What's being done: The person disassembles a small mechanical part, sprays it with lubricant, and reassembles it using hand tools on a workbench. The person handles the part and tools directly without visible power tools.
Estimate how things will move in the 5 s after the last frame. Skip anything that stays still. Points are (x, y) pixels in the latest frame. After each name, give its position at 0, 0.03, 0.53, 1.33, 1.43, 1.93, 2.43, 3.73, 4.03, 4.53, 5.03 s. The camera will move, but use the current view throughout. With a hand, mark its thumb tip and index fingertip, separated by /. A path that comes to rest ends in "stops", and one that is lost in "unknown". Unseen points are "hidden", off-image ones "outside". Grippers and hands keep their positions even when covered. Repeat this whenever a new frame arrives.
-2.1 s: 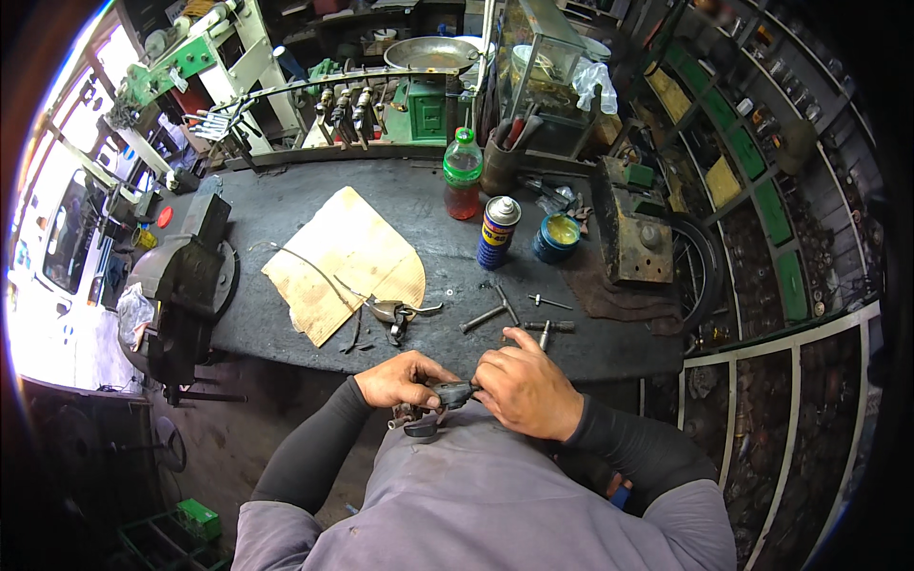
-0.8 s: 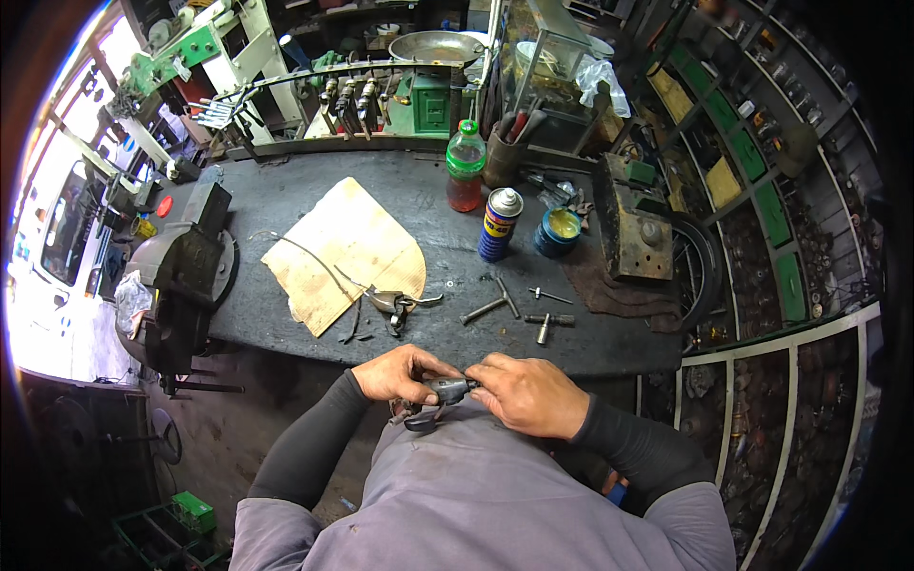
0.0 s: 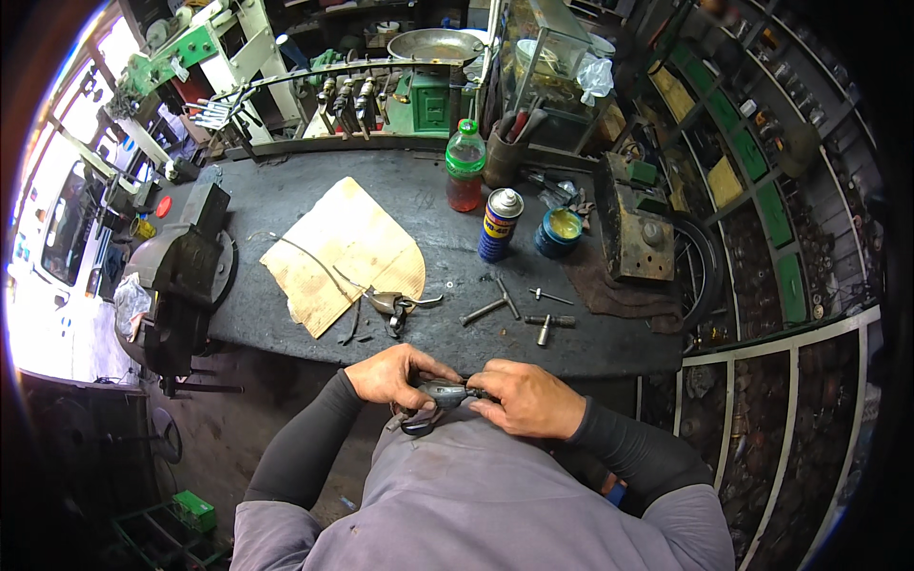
black bicycle brake and shifter lever: (446, 394) (446, 394) (444, 386) (443, 382) (443, 383) (448, 382) (448, 387) (453, 360) stops
left hand: (429, 407)/(456, 379) (429, 407)/(457, 378) (428, 401)/(457, 372) (426, 400)/(457, 370) (427, 399)/(457, 369) (429, 401)/(458, 371) (429, 410)/(459, 376) (446, 378)/(451, 345) stops
right hand: (476, 405)/(474, 387) (476, 404)/(475, 387) (484, 387)/(483, 377) (482, 382)/(480, 371) (483, 383)/(481, 373) (486, 382)/(490, 375) (488, 391)/(494, 385) (482, 387)/(486, 371) (482, 388)/(487, 373) (480, 390)/(485, 372) (483, 385)/(487, 365)

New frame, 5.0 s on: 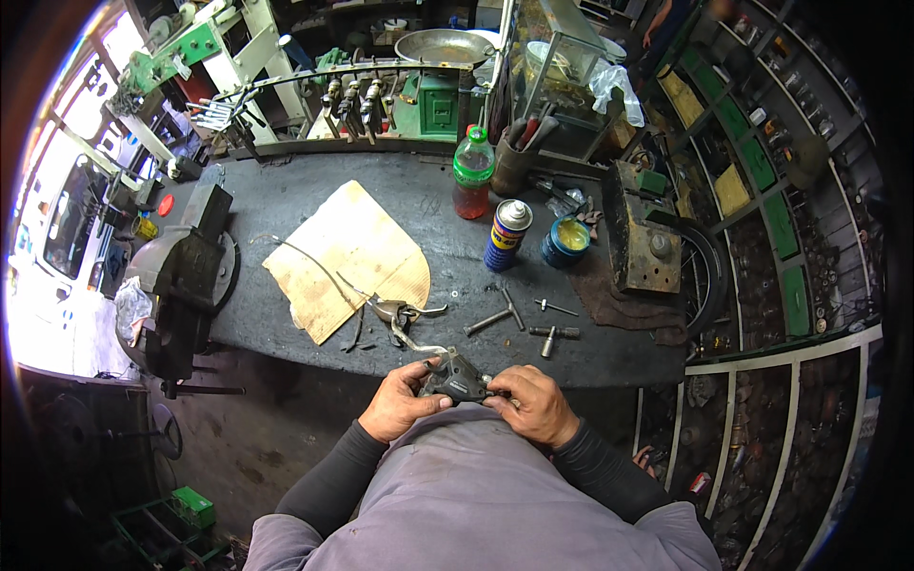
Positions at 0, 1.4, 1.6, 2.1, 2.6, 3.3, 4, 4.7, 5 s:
black bicycle brake and shifter lever: (457, 380) (455, 376) (456, 375) (460, 374) (460, 372) (462, 371) (455, 371) (425, 365) (406, 361)
blue and yellow lubricant spray can: (506, 236) (506, 236) (506, 236) (506, 236) (506, 236) (506, 236) (506, 236) (508, 233) (538, 342)
left hand: (450, 403)/(450, 362) (447, 397)/(453, 360) (447, 397)/(453, 365) (434, 384)/(447, 365) (433, 386)/(445, 358) (436, 384)/(452, 365) (444, 389)/(444, 351) (415, 384)/(407, 347) (403, 382)/(393, 352)
right hand: (487, 403)/(491, 385) (483, 399)/(488, 380) (483, 396)/(489, 379) (493, 381)/(492, 368) (492, 381)/(492, 367) (493, 381)/(494, 368) (491, 392)/(491, 375) (509, 229)/(546, 197) (534, 337)/(530, 281)

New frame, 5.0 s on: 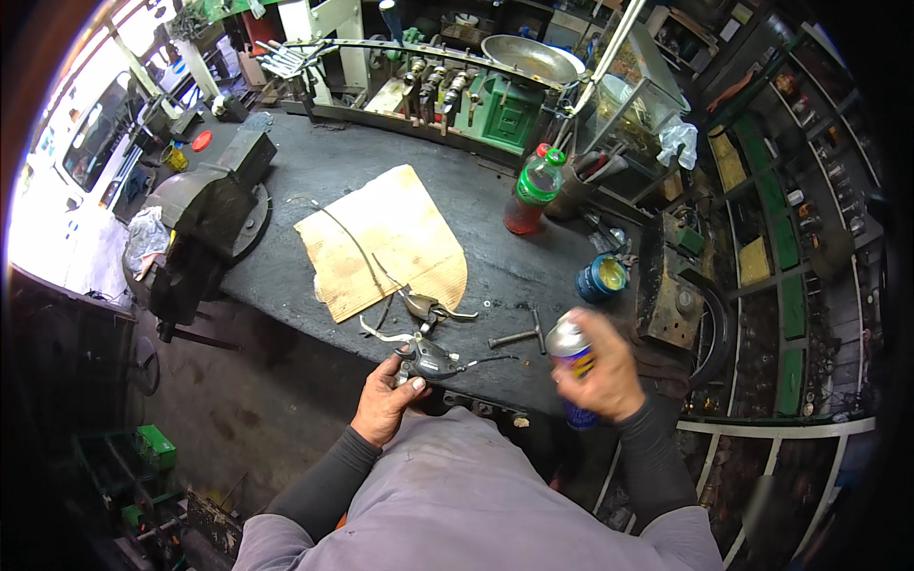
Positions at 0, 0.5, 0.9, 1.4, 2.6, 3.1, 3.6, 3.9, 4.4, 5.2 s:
black bicycle brake and shifter lever: (430, 360) (460, 357) (460, 358) (461, 356) (466, 364) (464, 359) (462, 360) (455, 356) (451, 355) (478, 365)
blue and yellow lubricant spray can: (574, 371) (522, 401) (522, 402) (524, 397) (521, 390) (530, 402) (529, 400) (548, 399) (585, 368) (532, 363)
left hand: (423, 380)/(417, 347) (452, 378)/(447, 342) (454, 378)/(448, 342) (452, 377)/(447, 340) (458, 382)/(456, 345) (455, 379)/(453, 341) (454, 381)/(452, 343) (442, 378)/(443, 341) (438, 376)/(433, 337) (476, 381)/(470, 355)
right hand: (566, 364)/(578, 311) (507, 415)/(505, 365) (506, 412)/(504, 366) (511, 406)/(508, 360) (503, 398)/(505, 349) (515, 411)/(515, 368) (511, 409)/(511, 366) (521, 398)/(547, 340) (567, 356)/(615, 308) (511, 375)/(507, 331)

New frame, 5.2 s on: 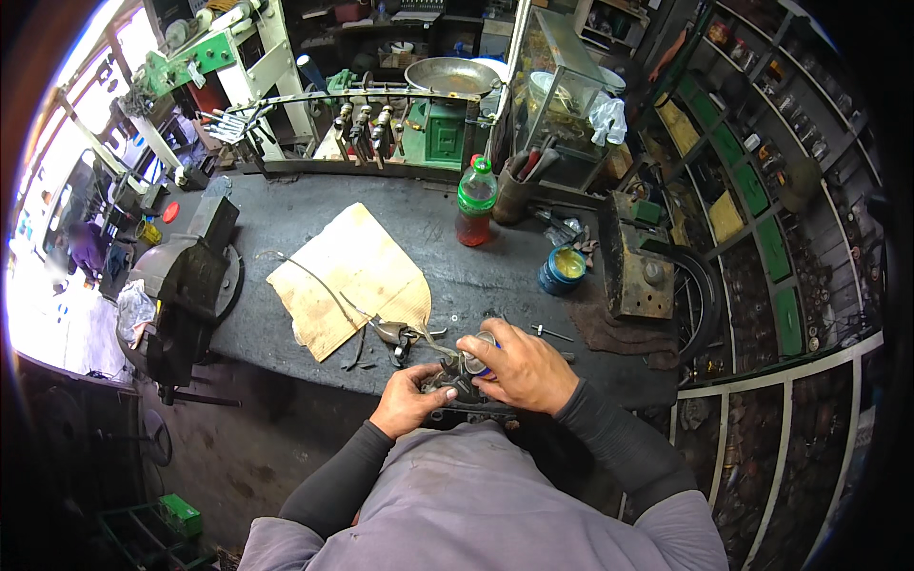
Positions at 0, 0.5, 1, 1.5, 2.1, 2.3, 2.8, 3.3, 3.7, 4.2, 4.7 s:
black bicycle brake and shifter lever: (454, 378) (451, 369) (446, 366) (447, 368) (447, 368) (441, 365) (435, 357) (431, 352) (432, 363) (416, 345) (429, 346)
blue and yellow lubricant spray can: (493, 364) (523, 368) (514, 379) (513, 378) (512, 379) (512, 378) (520, 377) (524, 379) (523, 379) (594, 334) (509, 376)
left hand: (453, 393)/(446, 370) (453, 388)/(436, 359) (457, 383)/(435, 356) (456, 382)/(438, 354) (440, 371)/(433, 353) (436, 370)/(433, 350) (431, 377)/(437, 366) (432, 380)/(436, 374) (439, 383)/(445, 383) (394, 339)/(379, 329) (415, 354)/(399, 343)
right hand: (481, 381)/(464, 340) (500, 382)/(485, 344) (483, 395)/(466, 354) (482, 395)/(465, 355) (482, 391)/(469, 348) (483, 391)/(469, 349) (488, 393)/(473, 352) (495, 394)/(488, 349) (487, 392)/(475, 352) (594, 323)/(631, 263) (493, 385)/(486, 337)

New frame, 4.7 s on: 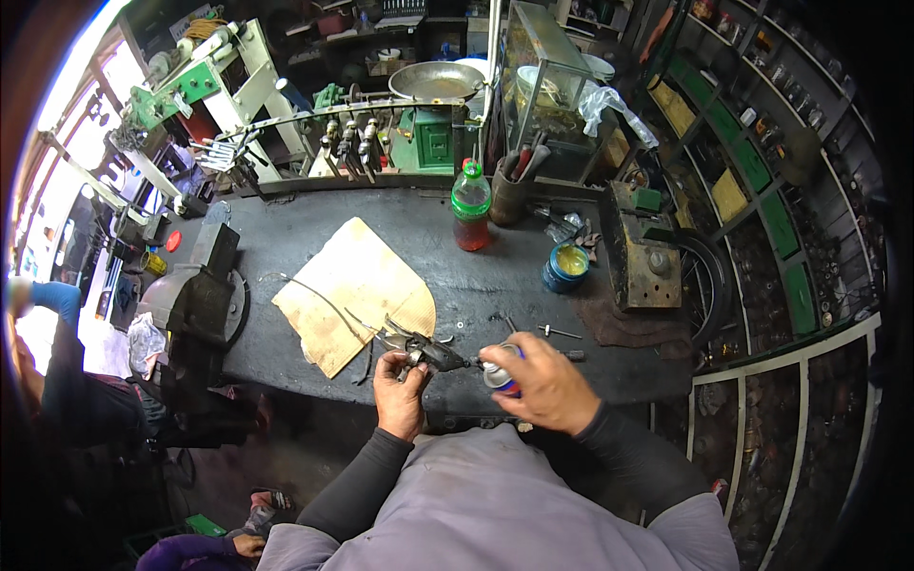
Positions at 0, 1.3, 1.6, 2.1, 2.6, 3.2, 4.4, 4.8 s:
black bicycle brake and shifter lever: (436, 355) (432, 356) (437, 350) (424, 349) (388, 341) (467, 327) stops
gray-brown bicycle brake and shifter lever: (398, 343) (398, 343) (398, 343) (398, 343) (398, 343) (392, 345) (400, 366) (378, 375)
blue and yellow lubricant spray can: (514, 383) (528, 378) (499, 385) (511, 390) (597, 403) (647, 349) (546, 280) (523, 285)
left hand: (422, 365)/(405, 355) (416, 368)/(406, 357) (422, 370)/(409, 357) (409, 368)/(395, 355) (371, 352)/(365, 348) (403, 348)/(372, 347) (402, 383)/(393, 350) (381, 397)/(379, 354)
right hand: (500, 392)/(488, 346) (499, 383)/(497, 330) (478, 396)/(468, 351) (487, 396)/(488, 346) (578, 400)/(596, 347) (645, 339)/(693, 319) (543, 292)/(571, 249) (521, 299)/(547, 255)

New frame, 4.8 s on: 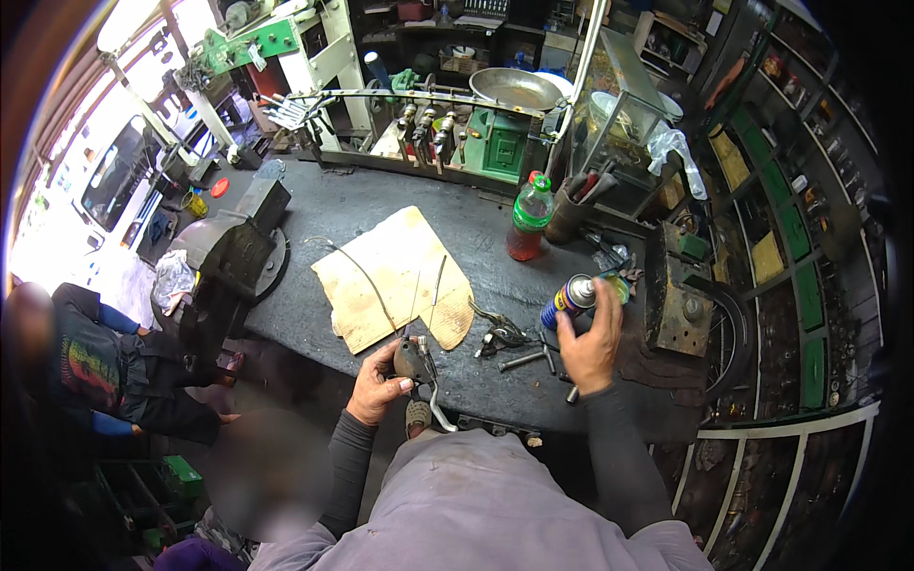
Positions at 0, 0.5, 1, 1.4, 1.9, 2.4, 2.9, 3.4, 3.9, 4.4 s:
gray-brown bicycle brake and shifter lever: (413, 360) (453, 369) (468, 364) (475, 358) (465, 339) (488, 380) (499, 392) (500, 394) (504, 388) (511, 395)
left hand: (407, 383)/(413, 340) (436, 386)/(460, 345) (431, 364)/(487, 358) (451, 372)/(478, 343) (443, 332)/(467, 308) (457, 395)/(493, 349) (478, 422)/(488, 360) (488, 438)/(490, 366) (497, 437)/(496, 340) (493, 445)/(505, 349)
right hand: (562, 316)/(597, 280) (492, 355)/(488, 331) (499, 346)/(495, 340) (515, 347)/(527, 328) (457, 400)/(474, 403) (504, 347)/(494, 329) (529, 358)/(524, 343) (542, 347)/(541, 336) (544, 336)/(545, 328) (543, 347)/(545, 337)

